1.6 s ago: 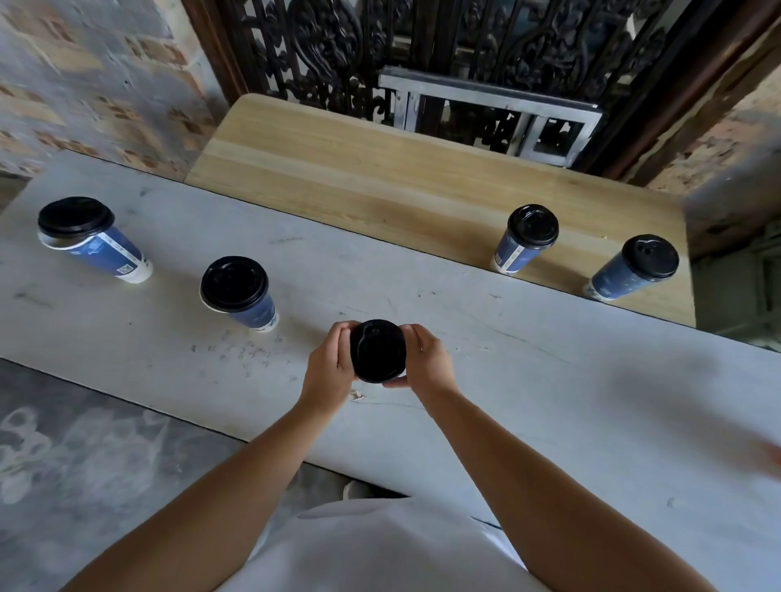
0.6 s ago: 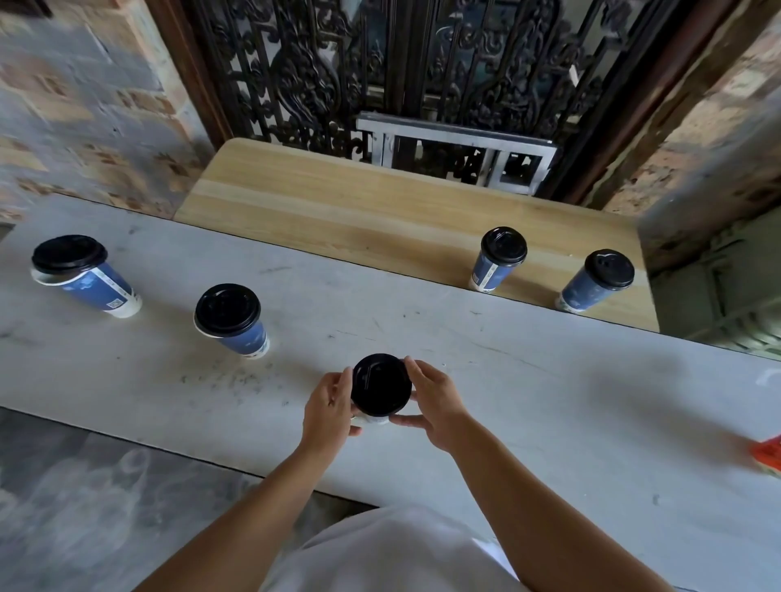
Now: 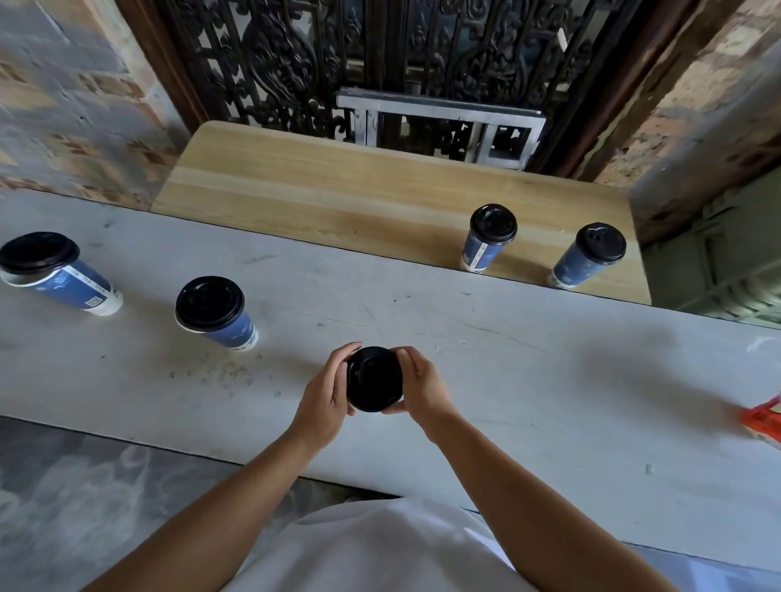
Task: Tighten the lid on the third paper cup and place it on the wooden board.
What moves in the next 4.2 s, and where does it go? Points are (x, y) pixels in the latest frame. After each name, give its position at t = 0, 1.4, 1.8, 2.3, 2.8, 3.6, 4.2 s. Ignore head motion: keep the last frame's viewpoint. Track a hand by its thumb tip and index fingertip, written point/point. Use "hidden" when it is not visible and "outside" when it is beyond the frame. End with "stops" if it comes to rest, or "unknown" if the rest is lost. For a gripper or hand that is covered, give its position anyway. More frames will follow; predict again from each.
blue paper cup with black lid: (373, 380) (377, 374) (374, 371) (394, 345) (372, 254) (373, 163) (368, 179)
left hand: (345, 362)/(364, 344) (349, 366)/(361, 348) (336, 363)/(353, 355) (361, 343)/(373, 349) (314, 354)/(280, 365) (314, 347)/(271, 356) (315, 348)/(271, 357)
right hand: (397, 356)/(383, 361) (403, 357)/(386, 356) (404, 388)/(390, 360) (382, 363)/(390, 329) (359, 265)/(367, 246) (377, 177)/(361, 166) (373, 187)/(357, 178)

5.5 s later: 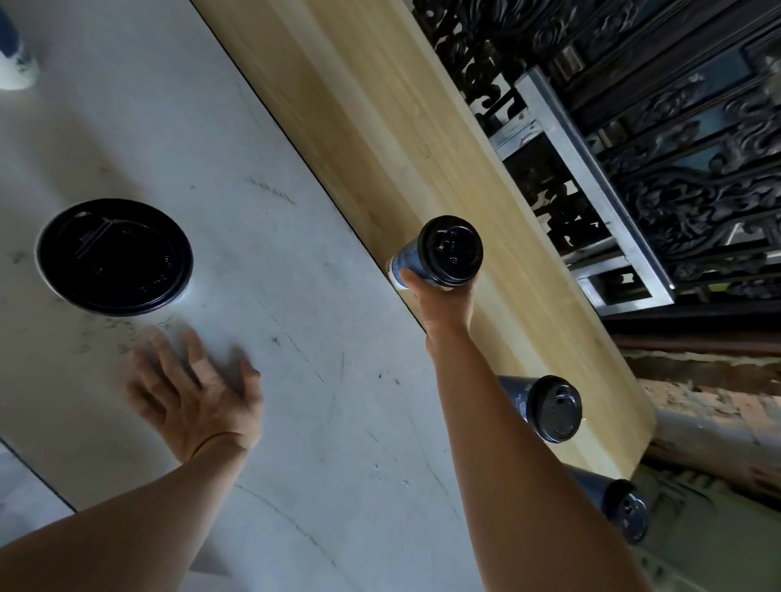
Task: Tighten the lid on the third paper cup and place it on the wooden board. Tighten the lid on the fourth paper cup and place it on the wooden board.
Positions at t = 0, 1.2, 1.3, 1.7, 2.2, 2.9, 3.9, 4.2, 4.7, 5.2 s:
blue paper cup with black lid: (116, 258) (116, 258) (116, 258) (116, 258) (103, 254) (81, 240) (76, 230) (65, 242) (66, 238) (72, 224)
left hand: (246, 362)/(181, 333) (140, 372)/(156, 379) (90, 348)/(116, 354) (42, 186)/(85, 202) (41, 281)/(132, 232) (68, 163)/(89, 202) (28, 167)/(57, 196) (46, 159)/(54, 200) (45, 158)/(47, 194) (27, 163)/(68, 196)
right hand: (398, 274)/(444, 253) (268, 419)/(258, 411) (243, 397)/(234, 398) (199, 269)/(205, 273) (131, 239)/(141, 235) (124, 265)/(111, 242) (105, 259)/(100, 235) (113, 264)/(84, 237) (118, 268)/(111, 244) (89, 262)/(96, 235)

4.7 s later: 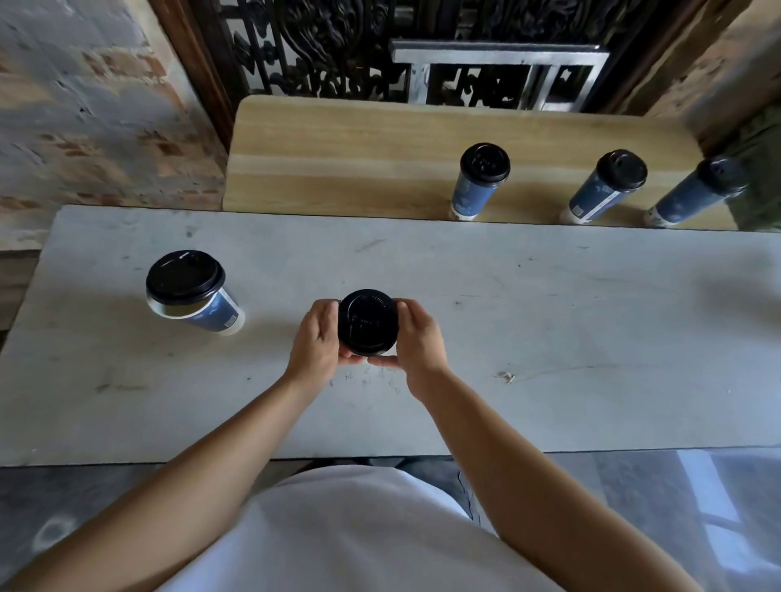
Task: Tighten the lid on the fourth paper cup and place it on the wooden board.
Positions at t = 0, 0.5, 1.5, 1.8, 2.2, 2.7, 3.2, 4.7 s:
left hand: (331, 300)/(347, 312) (327, 310)/(348, 309) (336, 293)/(354, 299) (329, 299)/(349, 304) (340, 294)/(341, 323) (336, 294)/(364, 289) (326, 304)/(349, 288) (317, 297)/(342, 300)
right hand: (399, 309)/(381, 309) (393, 313)/(378, 307) (400, 303)/(381, 298) (395, 305)/(382, 305) (398, 301)/(378, 305) (392, 301)/(374, 294) (393, 306)/(378, 306) (393, 339)/(380, 309)

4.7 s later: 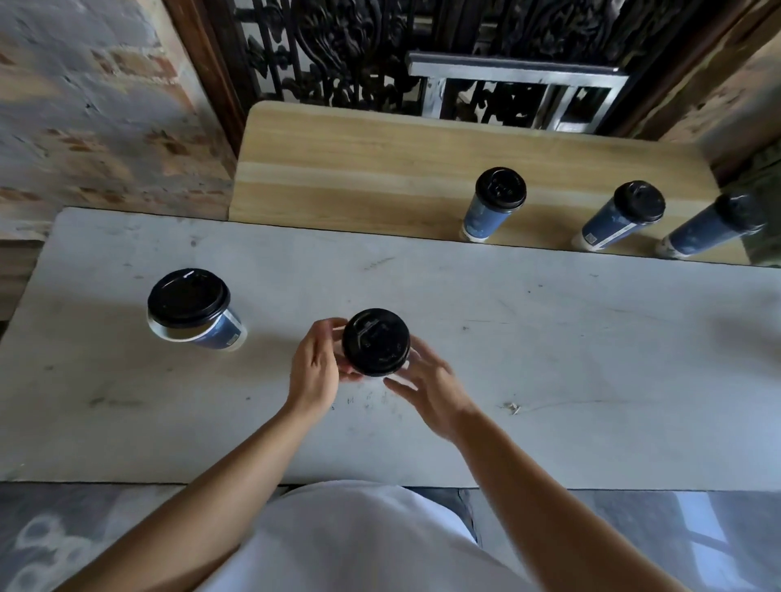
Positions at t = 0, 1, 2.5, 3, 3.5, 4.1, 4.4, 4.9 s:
blue paper cup with black lid: (373, 344) (374, 248) (385, 166) (395, 228) (330, 188) (385, 189) (387, 188) (387, 195)
left hand: (324, 322)/(350, 326) (344, 343)/(296, 335) (343, 343)/(303, 336) (342, 342)/(302, 335) (341, 344)/(301, 337) (342, 347)/(305, 342) stops
right hand: (400, 369)/(388, 336) (393, 276)/(391, 236) (403, 177)/(363, 153) (412, 243)/(405, 209) (321, 205)/(342, 179) (369, 214)/(403, 194) (369, 216)/(403, 198) (426, 330)/(428, 311)

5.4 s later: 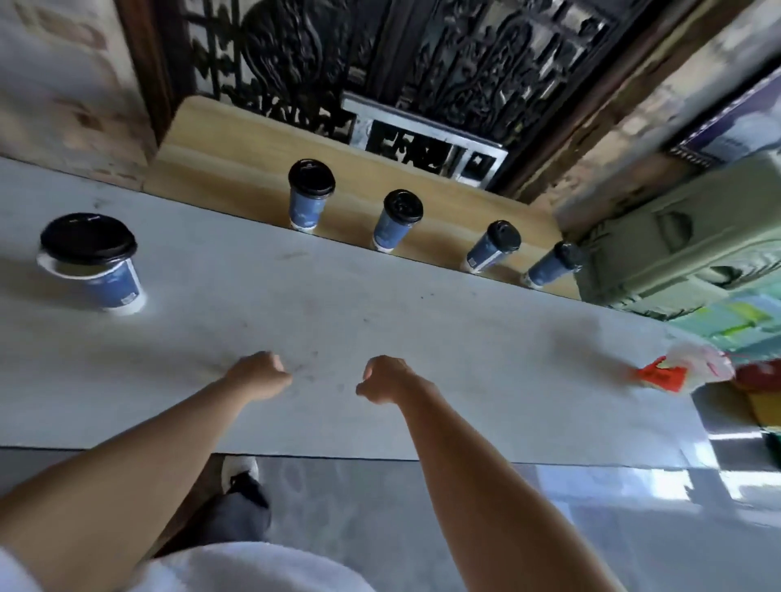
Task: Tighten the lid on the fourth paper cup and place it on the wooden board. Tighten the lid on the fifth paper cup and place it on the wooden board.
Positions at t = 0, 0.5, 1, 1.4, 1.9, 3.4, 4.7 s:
blue paper cup with black lid: (95, 262) (95, 262) (95, 262) (86, 251) (72, 251) (104, 263) (104, 256)
left hand: (285, 379)/(275, 391) (146, 471)/(154, 467) (52, 310)/(34, 269) (102, 292)/(91, 236) (101, 281)/(84, 222) (56, 232)/(88, 243) (59, 226)/(88, 231)
right hand: (364, 386)/(367, 379) (245, 438)/(258, 429) (124, 215)/(165, 214) (65, 252)/(89, 219) (59, 257)/(57, 211) (138, 245)/(120, 251) (145, 251)/(121, 243)

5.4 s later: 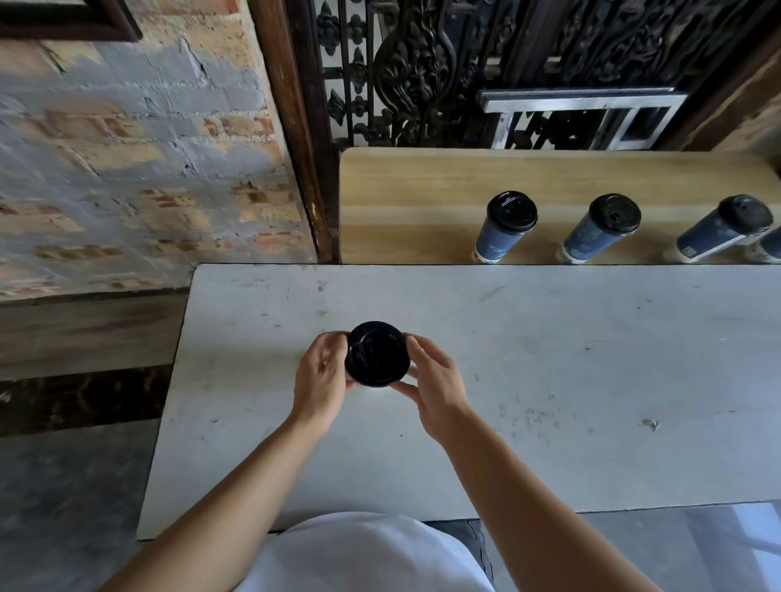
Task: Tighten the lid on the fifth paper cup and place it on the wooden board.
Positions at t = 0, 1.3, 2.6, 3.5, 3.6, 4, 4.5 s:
blue paper cup with black lid: (377, 354) (368, 355) (371, 353) (368, 350) (368, 349) (367, 361) (412, 278)
left hand: (338, 337)/(351, 337) (330, 336)/(342, 341) (336, 327)/(345, 335) (334, 327)/(344, 331) (336, 325)/(352, 317) (320, 329)/(347, 343) (364, 364)/(327, 361)
right hand: (408, 340)/(391, 338) (398, 337)/(378, 338) (401, 331)/(381, 337) (400, 332)/(379, 330) (401, 330)/(380, 328) (381, 391)/(376, 328) (413, 297)/(405, 253)

